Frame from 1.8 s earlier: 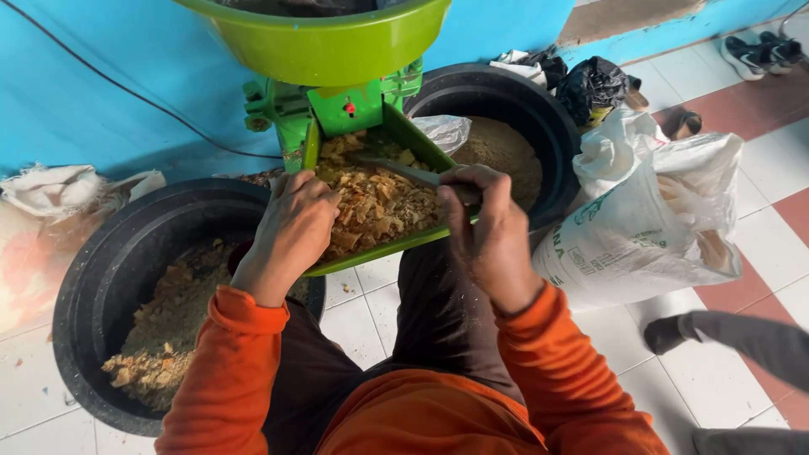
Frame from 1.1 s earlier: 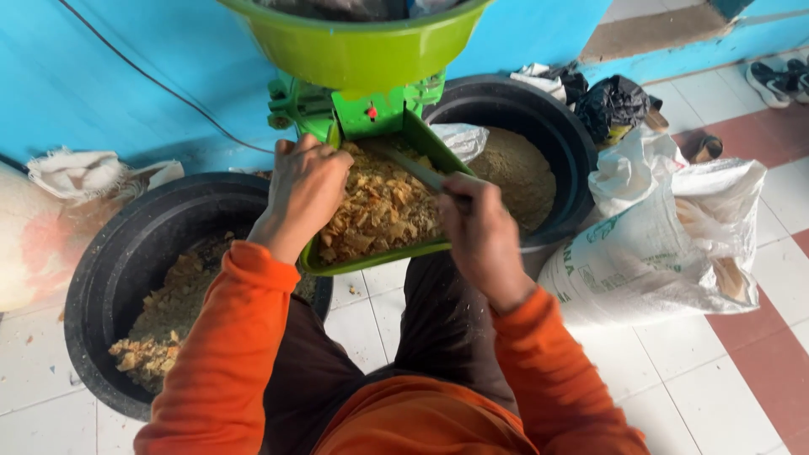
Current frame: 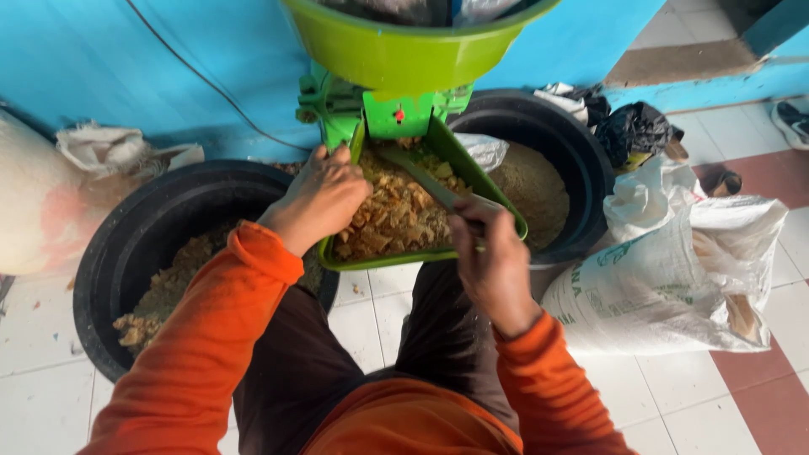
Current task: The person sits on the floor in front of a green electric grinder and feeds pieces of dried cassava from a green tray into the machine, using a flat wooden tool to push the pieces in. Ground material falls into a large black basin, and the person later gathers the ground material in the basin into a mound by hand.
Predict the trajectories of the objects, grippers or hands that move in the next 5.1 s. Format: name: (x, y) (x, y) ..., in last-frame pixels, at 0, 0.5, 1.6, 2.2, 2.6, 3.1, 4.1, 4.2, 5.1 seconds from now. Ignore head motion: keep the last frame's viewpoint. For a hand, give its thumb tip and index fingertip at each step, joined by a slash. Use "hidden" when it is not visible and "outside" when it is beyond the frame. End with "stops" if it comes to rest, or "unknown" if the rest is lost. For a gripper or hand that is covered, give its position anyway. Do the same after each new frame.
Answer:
flat wooden spatula: (432, 186) (497, 170) (465, 169) (467, 168) (429, 162) (431, 178) (423, 180) (449, 186) (410, 215)
heap of dried cassava pieces: (394, 212) (423, 190) (411, 195) (432, 189) (398, 191) (389, 204) (386, 202) (383, 201) (365, 238)
left hand: (342, 195)/(348, 204) (372, 162)/(372, 173) (367, 161)/(364, 172) (382, 176)/(388, 177) (347, 209)/(344, 217) (346, 198)/(343, 211) (342, 209)/(338, 219) (347, 199)/(338, 211) (341, 211)/(338, 223)
right hand: (462, 222)/(480, 217) (531, 198)/(552, 193) (494, 197)/(512, 191) (498, 195)/(515, 190) (452, 193)/(467, 189) (447, 210)/(457, 205) (451, 209)/(461, 204) (489, 210)/(503, 205) (437, 241)/(451, 238)

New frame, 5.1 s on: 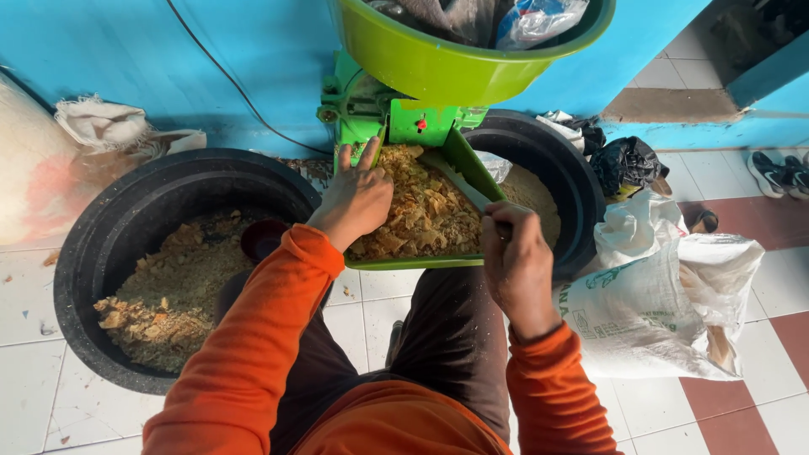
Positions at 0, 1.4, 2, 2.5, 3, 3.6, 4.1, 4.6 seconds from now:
flat wooden spatula: (470, 192) (463, 178) (445, 182) (388, 169) (415, 174) (395, 174) (379, 174) (369, 172)
heap of dried cassava pieces: (420, 211) (415, 204) (392, 194) (345, 196) (334, 185) (326, 199) (304, 191) (281, 184)
left hand: (377, 190)/(372, 202) (375, 188)/(387, 175) (344, 186)/(359, 166) (329, 188)/(341, 168) (318, 187)/(323, 180) (315, 151)/(304, 157) (266, 150)/(257, 154) (267, 141)/(276, 140)
right hand: (494, 221)/(512, 219) (484, 203)/(497, 199) (476, 216)/(496, 211) (415, 210)/(429, 204) (449, 203)/(468, 195) (432, 208)/(464, 205) (420, 215)/(443, 206) (406, 211)/(431, 205)

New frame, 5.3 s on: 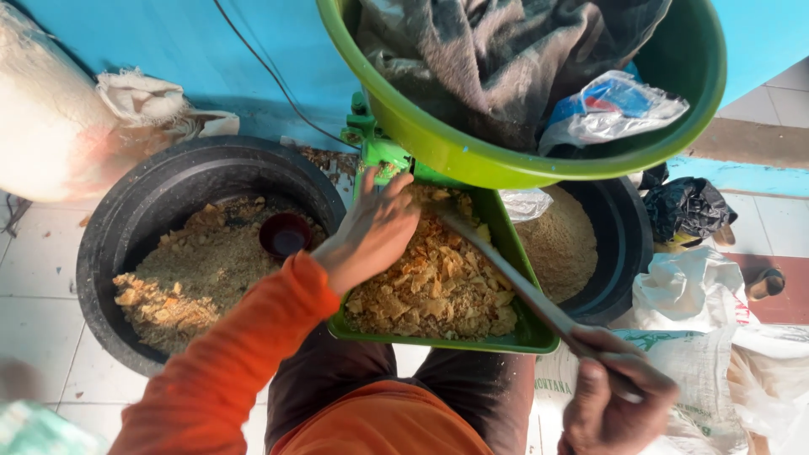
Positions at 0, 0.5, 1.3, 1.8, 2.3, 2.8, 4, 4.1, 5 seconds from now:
flat wooden spatula: (528, 293) (473, 262) (497, 287) (491, 299) (452, 261) (494, 281) (529, 325) (529, 336) (519, 327)
heap of dried cassava pieces: (434, 282) (419, 279) (422, 277) (416, 278) (410, 280) (426, 290) (413, 299) (412, 297) (404, 300)
left hand: (409, 210)/(411, 211) (383, 224)/(381, 232) (384, 226)/(379, 233) (381, 244)/(374, 247) (390, 244)/(397, 229) (421, 278)/(425, 264) (397, 235)/(407, 229) (391, 238)/(391, 237) (395, 197)/(392, 205)
right hand: (587, 355)/(611, 359) (496, 324)/(525, 322) (532, 349)/(567, 354) (536, 383)/(575, 382) (464, 323)/(482, 323) (529, 347)/(550, 346) (575, 389)/(608, 401) (585, 406)/(622, 421) (563, 401)/(593, 404)

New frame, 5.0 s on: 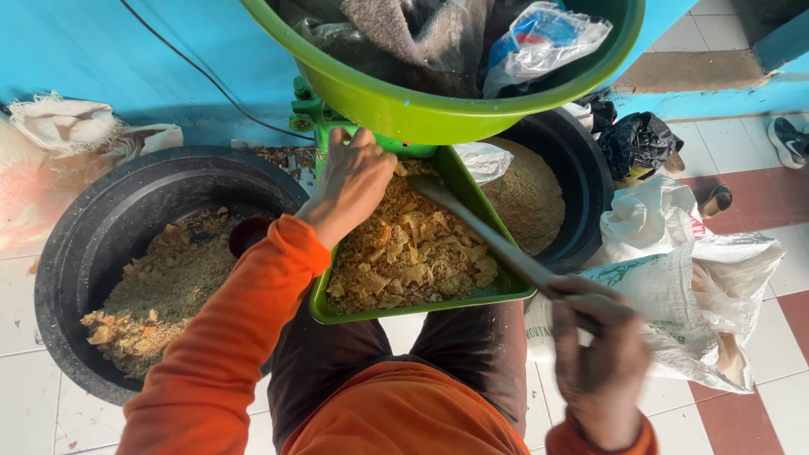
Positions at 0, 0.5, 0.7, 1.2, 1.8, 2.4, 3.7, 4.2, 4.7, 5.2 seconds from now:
flat wooden spatula: (508, 250) (439, 226) (435, 236) (488, 239) (479, 244) (429, 221) (454, 246) (503, 259) (433, 251) (458, 240)
left hand: (378, 170)/(376, 179) (372, 211)/(361, 220) (368, 213)/(358, 222) (368, 194)/(373, 204) (362, 213)/(362, 221) (362, 212)/(358, 224) (356, 246)/(365, 244) (375, 178)/(383, 186) (368, 171)/(392, 164) (359, 195)/(362, 197)
right hand: (552, 299)/(576, 295) (469, 284)/(484, 280) (460, 289)/(477, 284) (518, 282)/(535, 275) (504, 289)/(528, 286) (444, 269)/(457, 265) (487, 291)/(506, 291) (554, 315)/(575, 312) (463, 317)/(478, 308) (478, 286)/(491, 282)

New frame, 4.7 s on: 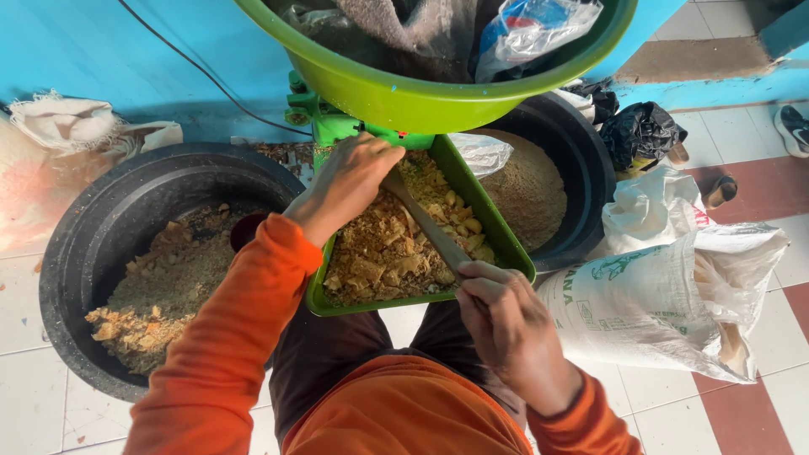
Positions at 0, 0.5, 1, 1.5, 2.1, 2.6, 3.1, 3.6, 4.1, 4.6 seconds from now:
flat wooden spatula: (436, 236) (461, 226) (527, 264) (463, 228) (432, 217) (449, 216) (457, 215) (594, 275) (592, 284) (613, 308)
heap of dried cassava pieces: (398, 240) (398, 239) (402, 241) (392, 243) (387, 245) (389, 243) (394, 244) (402, 250) (399, 253) (398, 257)
left hand: (371, 160)/(395, 153) (362, 184)/(365, 187) (370, 189)/(372, 195) (374, 193)/(368, 205) (367, 194)/(356, 212) (366, 195)/(358, 210) (367, 193)/(361, 207) (401, 203)/(400, 209) (395, 192)/(403, 195) (395, 205)/(395, 195)
right hand: (467, 300)/(480, 291) (481, 270)/(493, 266) (574, 322)/(595, 313) (498, 293)/(506, 280) (469, 287)/(476, 276) (484, 277)/(489, 262) (487, 265)/(498, 259) (671, 364)/(724, 345) (681, 352)/(715, 340) (706, 374)/(730, 362)

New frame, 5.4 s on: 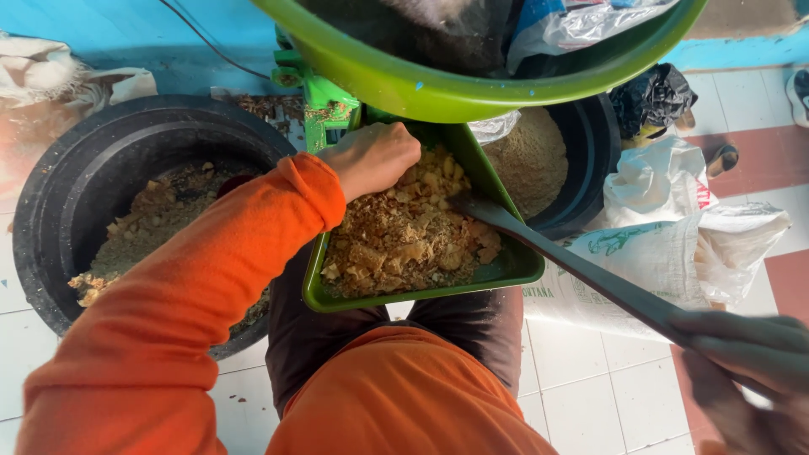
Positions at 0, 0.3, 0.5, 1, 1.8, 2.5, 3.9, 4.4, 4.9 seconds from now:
flat wooden spatula: (600, 281) (539, 245) (510, 227) (494, 222) (527, 232) (449, 211) (509, 245) (506, 237) (497, 226)
left hand: (385, 156)/(383, 165) (365, 166)/(356, 180) (361, 183)/(352, 195) (372, 166)/(372, 178) (380, 131)/(396, 133) (374, 182)/(355, 192) (369, 237)/(374, 238) (377, 221)/(391, 214) (372, 208)/(391, 187)
right hand: (662, 345)/(682, 322) (580, 302)/(604, 283) (542, 280)/(564, 272) (528, 283)/(551, 283) (572, 287)/(593, 284) (473, 271)/(483, 270) (539, 292)/(557, 292) (550, 295)/(576, 302) (525, 274)/(553, 279)

